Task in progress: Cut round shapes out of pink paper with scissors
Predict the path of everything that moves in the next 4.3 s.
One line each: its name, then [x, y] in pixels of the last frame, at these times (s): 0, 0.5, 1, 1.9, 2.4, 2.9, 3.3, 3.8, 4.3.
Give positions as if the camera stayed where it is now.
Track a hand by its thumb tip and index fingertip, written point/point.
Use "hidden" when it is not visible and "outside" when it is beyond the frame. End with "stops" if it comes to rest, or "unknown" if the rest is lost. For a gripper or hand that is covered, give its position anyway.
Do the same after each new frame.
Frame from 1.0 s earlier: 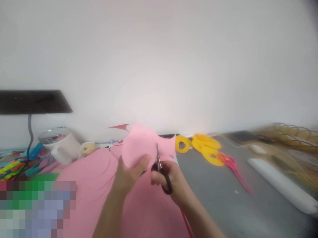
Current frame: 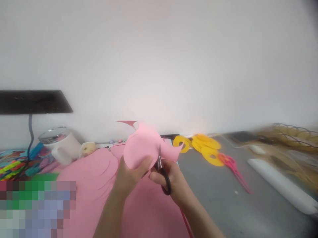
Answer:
left hand: [152, 156]/[149, 155] [150, 155]/[147, 154] [148, 155]/[143, 161] [151, 157]/[149, 159] [150, 157]/[147, 157] [149, 156]/[143, 164] [149, 157]/[146, 158] stops

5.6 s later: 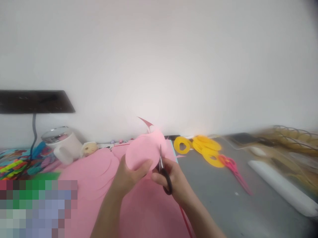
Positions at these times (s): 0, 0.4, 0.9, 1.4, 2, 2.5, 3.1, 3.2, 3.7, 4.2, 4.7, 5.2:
left hand: [153, 158]/[151, 154] [152, 158]/[151, 152] [149, 157]/[146, 163] [149, 156]/[146, 164] [152, 159]/[151, 156] [152, 158]/[151, 154] [150, 150]/[147, 155] [149, 150]/[148, 153] [156, 155]/[153, 163] [154, 154]/[152, 162] [154, 155]/[153, 159] [153, 156]/[152, 159]
right hand: [147, 179]/[158, 173] [147, 180]/[158, 176] [152, 177]/[156, 175] [153, 177]/[156, 176] [146, 178]/[158, 174] [146, 179]/[159, 175] [149, 172]/[150, 173] [148, 171]/[149, 172] [146, 172]/[151, 172] [147, 177]/[155, 174] [147, 178]/[158, 175] [147, 178]/[161, 175]

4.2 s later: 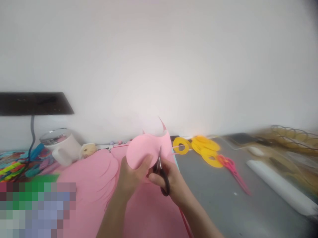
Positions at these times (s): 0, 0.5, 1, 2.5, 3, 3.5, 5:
left hand: [152, 155]/[151, 163] [152, 156]/[152, 160] [152, 157]/[151, 160] [149, 157]/[146, 158] [152, 158]/[146, 166] [152, 160]/[146, 168] [149, 157]/[143, 163]
right hand: [145, 178]/[154, 174] [145, 179]/[157, 176] [146, 179]/[159, 175] [152, 180]/[156, 181] [146, 176]/[157, 178] [147, 175]/[162, 177] [151, 177]/[157, 181]

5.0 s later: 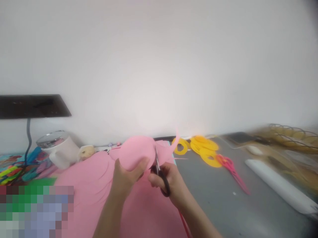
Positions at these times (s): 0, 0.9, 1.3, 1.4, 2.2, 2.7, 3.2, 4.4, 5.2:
left hand: [147, 158]/[141, 165] [147, 158]/[142, 160] [148, 160]/[145, 159] [148, 160]/[145, 159] [148, 159]/[143, 161] [146, 160]/[140, 166] [144, 159]/[134, 171] [148, 163]/[132, 176] [148, 160]/[136, 173]
right hand: [150, 179]/[155, 183] [145, 181]/[158, 183] [145, 179]/[162, 182] [145, 179]/[161, 180] [148, 179]/[158, 178] [149, 180]/[156, 178] [149, 179]/[152, 178] [143, 183]/[159, 180] [143, 180]/[153, 173]

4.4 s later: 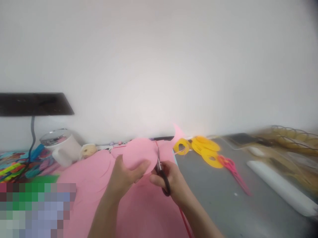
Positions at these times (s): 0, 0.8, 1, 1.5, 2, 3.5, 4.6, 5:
left hand: [150, 162]/[135, 174] [150, 159]/[138, 172] [150, 159]/[137, 172] [148, 158]/[137, 170] [147, 158]/[144, 163] [144, 160]/[140, 167] [141, 155]/[136, 165] [140, 152]/[131, 169]
right hand: [145, 181]/[161, 179] [146, 179]/[155, 172] [147, 178]/[155, 173] [149, 177]/[153, 173] [146, 180]/[152, 172] [146, 181]/[154, 173] [148, 179]/[151, 173] [148, 174]/[152, 169]

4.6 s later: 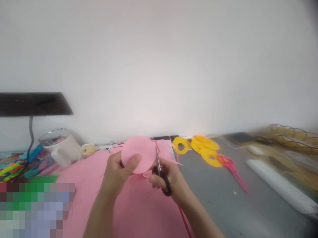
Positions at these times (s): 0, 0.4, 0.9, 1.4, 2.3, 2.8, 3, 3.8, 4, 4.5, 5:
pink paper circle: [139, 155] [137, 153] [142, 154] [146, 159] [141, 156] [135, 149] [135, 148] [146, 156] [141, 156] [140, 156] [141, 159]
black-handled scissors: [160, 170] [162, 167] [167, 165] [174, 159] [160, 169] [159, 168] [159, 169] [174, 160] [165, 163] [159, 169] [160, 168]
left hand: [140, 155]/[135, 165] [139, 152]/[129, 169] [146, 156]/[138, 170] [151, 160]/[143, 173] [141, 152]/[138, 156] [139, 150]/[131, 160] [140, 151]/[134, 156] [154, 158]/[152, 164] [150, 155]/[147, 166] [149, 156]/[145, 168] [149, 159]/[144, 170]
right hand: [147, 179]/[150, 173] [147, 174]/[151, 168] [150, 168]/[154, 160] [158, 158]/[164, 154] [146, 174]/[151, 174] [147, 172]/[148, 167] [145, 172]/[148, 167] [158, 158]/[163, 153] [150, 164]/[156, 161] [145, 177]/[147, 173] [145, 174]/[153, 172]

